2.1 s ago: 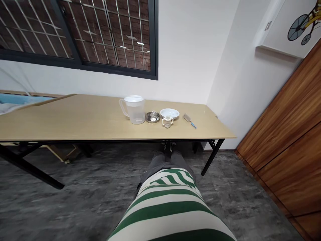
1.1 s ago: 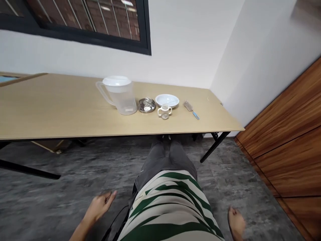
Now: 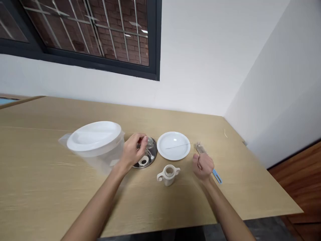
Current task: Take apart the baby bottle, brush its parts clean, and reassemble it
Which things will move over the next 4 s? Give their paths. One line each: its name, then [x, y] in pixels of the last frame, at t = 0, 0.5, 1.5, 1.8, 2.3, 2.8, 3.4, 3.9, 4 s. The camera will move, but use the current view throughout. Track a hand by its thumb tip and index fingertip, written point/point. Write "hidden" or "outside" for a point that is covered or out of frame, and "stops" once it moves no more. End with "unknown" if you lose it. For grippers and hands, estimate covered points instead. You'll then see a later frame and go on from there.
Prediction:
bottle straw with weighted ball: hidden hidden [149, 154] [150, 153] [158, 149] [165, 160] stops
left hand: [145, 140]/[145, 143] [149, 148]/[150, 150] [144, 144]/[144, 147] [146, 145]/[145, 146] [152, 142]/[150, 142] [160, 154]/[159, 154] stops
right hand: [196, 156]/[200, 171] [189, 151]/[194, 161] [188, 151]/[193, 162] [188, 152]/[194, 162] [188, 151]/[193, 161] [188, 151]/[193, 161] [187, 153]/[191, 162] [184, 155]/[190, 164] [184, 156]/[189, 164]

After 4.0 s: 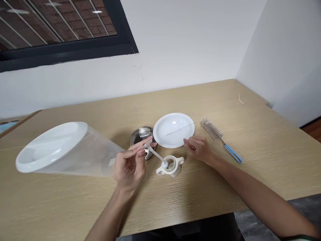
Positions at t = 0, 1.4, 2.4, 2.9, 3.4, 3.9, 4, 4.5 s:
white bottle collar ring with nipple: [147, 154] [147, 154] [147, 154] [145, 153] [143, 151] [142, 146] [143, 145] [145, 146]
bottle straw with weighted ball: [157, 155] [166, 165] stops
left hand: [144, 151]/[142, 153] [142, 146]/[147, 146] [136, 139]/[137, 140] [139, 151]/[141, 151] [143, 156]/[141, 151] [141, 150]/[139, 146] [142, 150]/[139, 146] [144, 149]/[142, 144]
right hand: [186, 141]/[194, 150] [182, 148]/[191, 157] stops

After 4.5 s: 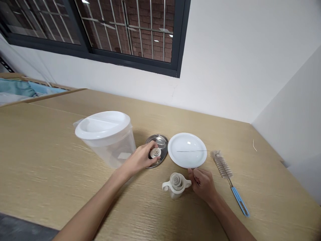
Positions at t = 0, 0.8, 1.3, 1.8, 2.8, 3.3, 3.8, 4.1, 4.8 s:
white bottle collar ring with nipple: [155, 153] [164, 152] [164, 157] [162, 156] [161, 157] [159, 154] [162, 154] [171, 163] [206, 185]
left hand: [158, 156]/[157, 150] [166, 157]/[164, 147] [166, 165]/[165, 160] [163, 162]/[167, 154] [163, 161]/[168, 153] [161, 158]/[164, 147] [164, 161]/[164, 161] [170, 170]/[172, 171] [182, 189]/[186, 164]
right hand: [191, 171]/[198, 184] [193, 169]/[200, 182] [193, 169]/[200, 181] [194, 168]/[200, 181] [195, 168]/[201, 181] [195, 168]/[201, 181] [203, 164]/[211, 179] [215, 170]/[215, 182] [211, 177]/[200, 173]

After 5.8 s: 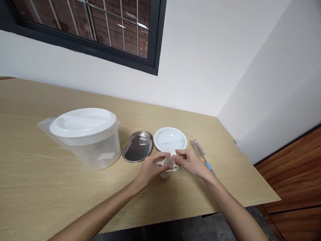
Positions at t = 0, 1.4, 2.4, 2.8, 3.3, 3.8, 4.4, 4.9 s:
white bottle collar ring with nipple: [171, 161] [184, 207] [196, 209] [178, 204] [121, 224] [107, 221] [187, 181] [169, 156]
left hand: [171, 167]/[170, 156] [180, 217]/[186, 195] [193, 207]/[197, 198] [176, 201]/[180, 201] [121, 215]/[127, 221] [106, 215]/[113, 215] [171, 181]/[168, 163] [170, 169]/[164, 151]
right hand: [172, 157]/[174, 163] [194, 195]/[173, 203] [196, 209]/[190, 201] [181, 212]/[177, 200] [122, 234]/[125, 224] [108, 224]/[108, 220] [194, 181]/[183, 176] [167, 162]/[164, 155]

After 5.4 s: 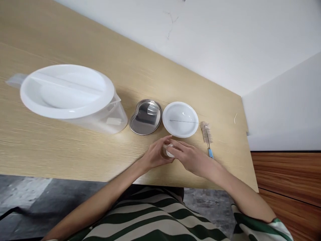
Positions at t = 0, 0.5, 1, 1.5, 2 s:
right hand: [182, 155]/[166, 152] [175, 154]/[174, 146] [166, 156]/[167, 144] [167, 152]/[179, 143] [165, 157]/[171, 143]

